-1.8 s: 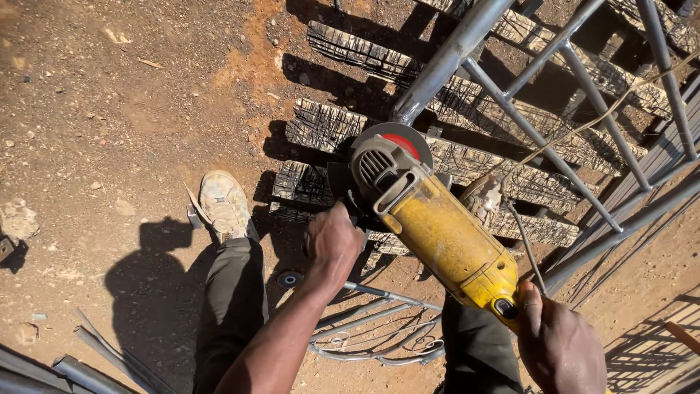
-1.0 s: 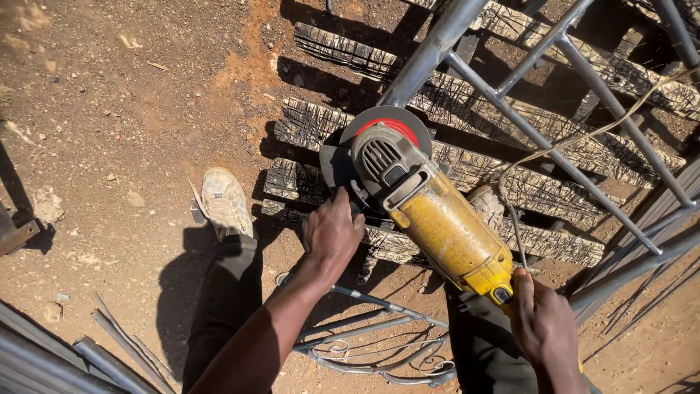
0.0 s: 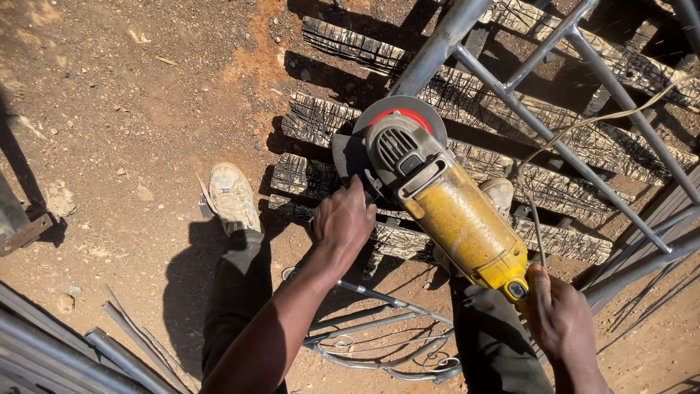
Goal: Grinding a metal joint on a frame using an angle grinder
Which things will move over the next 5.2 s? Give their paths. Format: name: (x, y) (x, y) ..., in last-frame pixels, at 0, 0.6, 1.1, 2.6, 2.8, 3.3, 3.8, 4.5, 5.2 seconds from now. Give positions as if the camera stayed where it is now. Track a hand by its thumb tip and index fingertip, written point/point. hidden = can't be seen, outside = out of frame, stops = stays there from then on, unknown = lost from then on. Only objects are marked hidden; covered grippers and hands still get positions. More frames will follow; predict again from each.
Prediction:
yellow corded angle grinder: (451, 211) (456, 210) (458, 219) (440, 218) (437, 218) (435, 223) (441, 218) (460, 225) (461, 226)
left hand: (373, 208)/(356, 178) (379, 204)/(362, 171) (383, 211)/(364, 180) (363, 215)/(352, 205) (362, 218)/(353, 201) (365, 223)/(356, 207) (370, 224)/(358, 199) (384, 225)/(369, 204) (389, 221)/(375, 204)
right hand: (535, 265)/(528, 314) (538, 265)/(540, 314) (540, 270)/(530, 307) (525, 263)/(534, 309) (524, 264)/(526, 302) (524, 259)/(528, 302) (531, 257)/(527, 289) (543, 270)/(533, 294) (540, 272)/(536, 291)

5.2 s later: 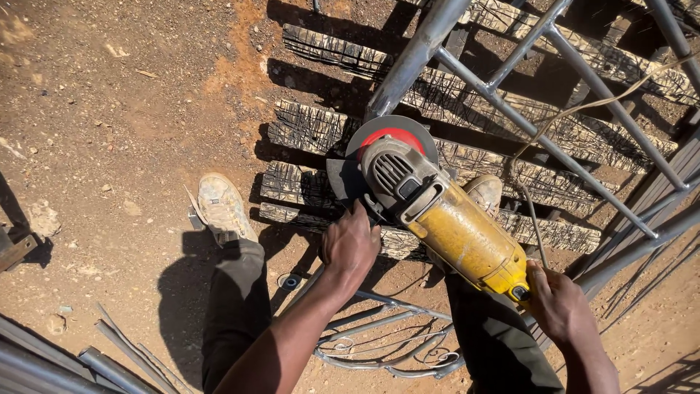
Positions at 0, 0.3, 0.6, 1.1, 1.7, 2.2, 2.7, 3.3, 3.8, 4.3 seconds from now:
yellow corded angle grinder: (453, 225) (451, 213) (455, 227) (435, 215) (429, 229) (436, 221) (446, 218) (455, 221) (459, 218) (443, 223)
left hand: (381, 224)/(367, 208) (373, 214)/(361, 197) (382, 229)/(367, 210) (359, 225)/(352, 206) (355, 234)/(350, 221) (364, 228)/(352, 214) (370, 220)/(354, 201) (378, 222)/(360, 201) (384, 219)/(365, 193) (367, 217)/(352, 196)
right hand: (532, 266)/(529, 285) (532, 258)/(524, 274) (535, 265)/(535, 300) (531, 253)/(530, 280) (523, 264)/(531, 307) (527, 263)/(524, 286) (534, 263)/(526, 268) (539, 268)/(533, 286) (540, 270)/(526, 290) (518, 271)/(510, 310)

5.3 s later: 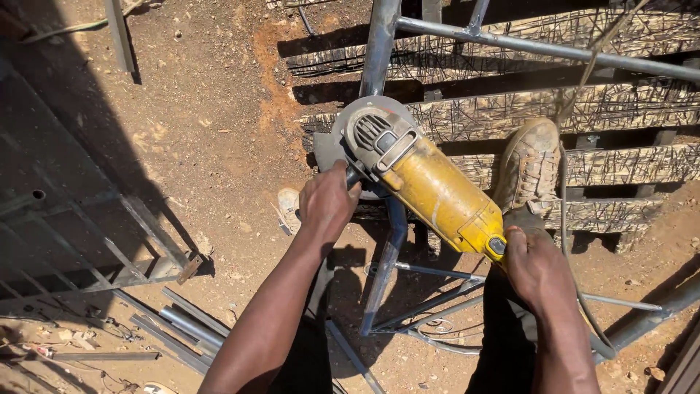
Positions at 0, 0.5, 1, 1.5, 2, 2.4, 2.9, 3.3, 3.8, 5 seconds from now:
yellow corded angle grinder: (427, 184) (423, 175) (430, 180) (440, 187) (440, 184) (439, 179) (424, 180) (418, 171) (427, 173) (456, 188)
left hand: (355, 187)/(347, 181) (358, 180)/(341, 164) (361, 181)/(344, 169) (370, 190)/(357, 174) (371, 186)/(357, 172) (370, 184)/(357, 171) (354, 186)/(344, 179) (343, 177)/(335, 169) (353, 180)/(345, 176) (385, 185)/(367, 181)
right hand: (510, 229)/(513, 260) (513, 222)/(516, 254) (521, 225)/(525, 256) (522, 222)/(516, 252) (526, 229)/(519, 261) (529, 223)/(523, 257) (518, 214)/(513, 248) (508, 218)/(502, 253) (524, 214)/(517, 250) (543, 229)/(536, 255)

